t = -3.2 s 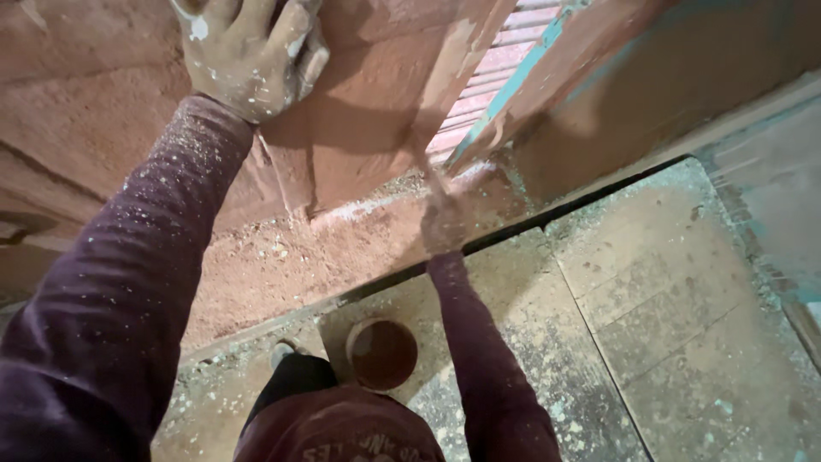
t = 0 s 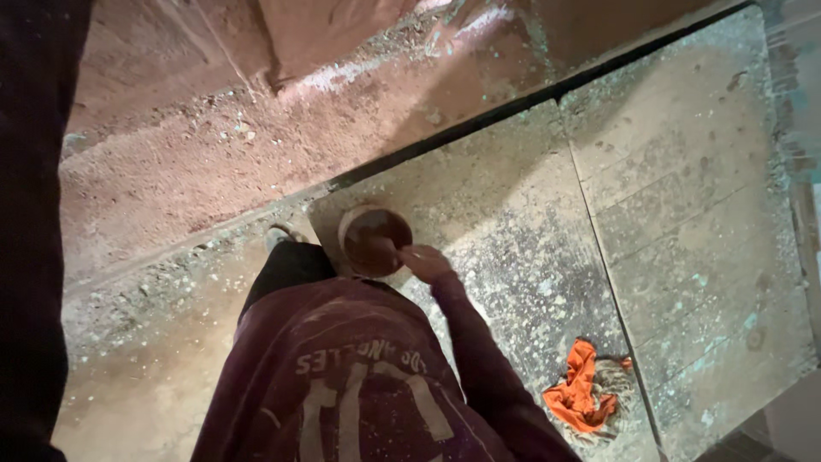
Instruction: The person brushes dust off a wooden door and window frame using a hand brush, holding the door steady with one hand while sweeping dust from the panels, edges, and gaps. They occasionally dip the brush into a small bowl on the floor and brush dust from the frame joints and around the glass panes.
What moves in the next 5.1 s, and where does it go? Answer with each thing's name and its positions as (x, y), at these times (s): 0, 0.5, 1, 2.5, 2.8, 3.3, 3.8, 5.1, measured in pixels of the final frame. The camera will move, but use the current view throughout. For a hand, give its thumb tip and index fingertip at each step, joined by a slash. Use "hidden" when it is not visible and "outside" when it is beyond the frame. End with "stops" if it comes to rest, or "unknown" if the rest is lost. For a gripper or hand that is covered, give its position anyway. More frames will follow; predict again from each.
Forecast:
wooden-handled flat paintbrush: (389, 250) (379, 235) (379, 250) (388, 239) (413, 261) (413, 258) (361, 138) (326, 134)
right hand: (393, 251)/(391, 251) (380, 250)/(370, 236) (382, 251)/(374, 245) (402, 258)/(388, 235) (436, 285)/(419, 263) (433, 261)/(428, 260) (383, 165)/(373, 150) (356, 158)/(352, 144)

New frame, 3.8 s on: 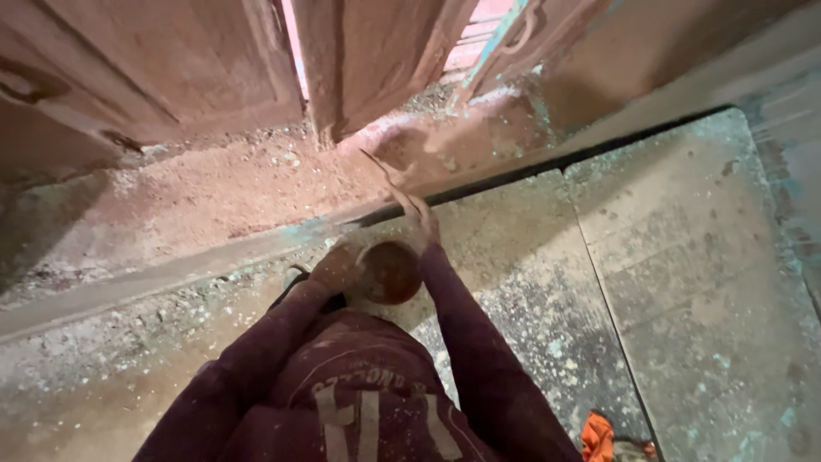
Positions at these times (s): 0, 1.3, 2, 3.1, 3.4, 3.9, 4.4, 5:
wooden-handled flat paintbrush: (387, 177) (358, 172) (372, 171) (450, 60) outside outside outside outside
left hand: (375, 258)/(375, 240) (337, 251)/(320, 222) (352, 219)/(336, 192) outside outside outside outside outside
right hand: (404, 201)/(396, 189) (381, 193)/(378, 184) (386, 182)/(387, 173) (464, 119)/(469, 98) (504, 39)/(522, 11) (493, 7)/outside (443, 22)/outside outside

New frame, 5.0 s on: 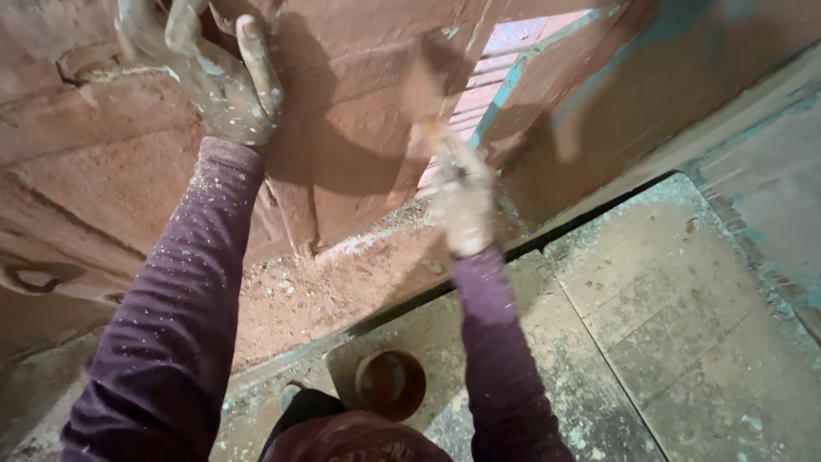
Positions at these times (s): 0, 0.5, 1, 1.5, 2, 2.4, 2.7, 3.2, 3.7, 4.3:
wooden-handled flat paintbrush: (427, 105) (505, 68) (494, 59) (499, 60) (438, 165) (426, 199) (479, 104) (429, 171) (419, 201) (414, 215)
left hand: (245, 30)/outside (242, 26)/outside (267, 38)/outside (327, 88)/(352, 62) (339, 91)/(334, 55) (333, 88)/(329, 58) (334, 89)/(335, 58) (326, 87)/(331, 51) (336, 91)/(340, 45) (336, 90)/(336, 47)
right hand: (436, 160)/(435, 125) (498, 126)/(502, 97) (499, 149)/(508, 118) (510, 147)/(513, 118) (452, 202)/(454, 185) (441, 210)/(441, 197) (491, 163)/(493, 148) (448, 203)/(453, 188) (432, 206)/(435, 201) (433, 207)/(442, 194)

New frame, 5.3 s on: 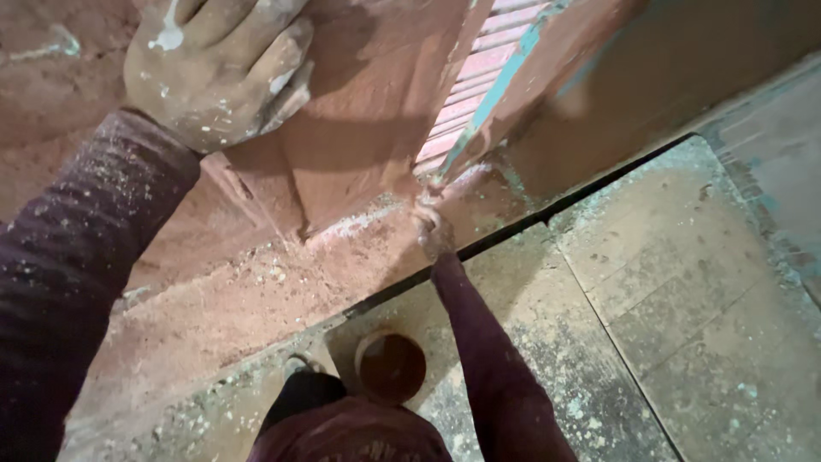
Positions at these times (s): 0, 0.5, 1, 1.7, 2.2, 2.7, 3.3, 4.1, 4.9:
wooden-handled flat paintbrush: (412, 193) (415, 186) (415, 173) (408, 198) (438, 161) (454, 55) (460, 103) (372, 230) (352, 238)
left hand: (287, 63)/(281, 33) (277, 64)/(275, 45) (282, 68)/(275, 42) (296, 54)/(280, 26) (293, 48)/(274, 17) (298, 49)/(275, 23) (297, 59)/(275, 36) (288, 38)/outside outside
right hand: (418, 213)/(421, 202) (421, 214)/(422, 200) (424, 205)/(427, 187) (425, 201)/(421, 189) (441, 173)/(444, 164) (470, 143)/(473, 121) (446, 189)/(449, 171) (393, 240)/(392, 225) (365, 247)/(357, 226)

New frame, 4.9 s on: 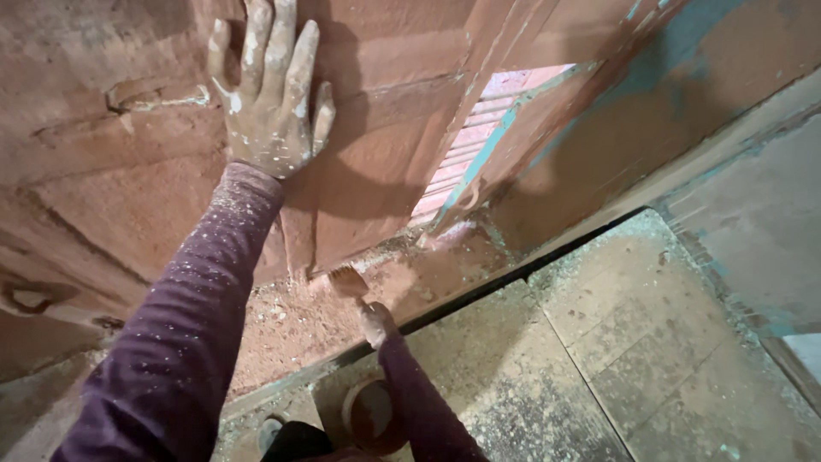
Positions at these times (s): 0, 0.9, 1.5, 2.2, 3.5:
wooden-handled flat paintbrush: (350, 286) (360, 185) (368, 199) (367, 197) (350, 237)
left hand: (316, 86)/(306, 27) (302, 98)/(304, 43) (314, 100)/(311, 47) (322, 100)/(315, 43) (311, 101)/(303, 51)
right hand: (362, 295)/(355, 275) (370, 251)/(371, 254) (374, 257)/(375, 254) (383, 254)/(381, 233) (360, 268)/(357, 269)

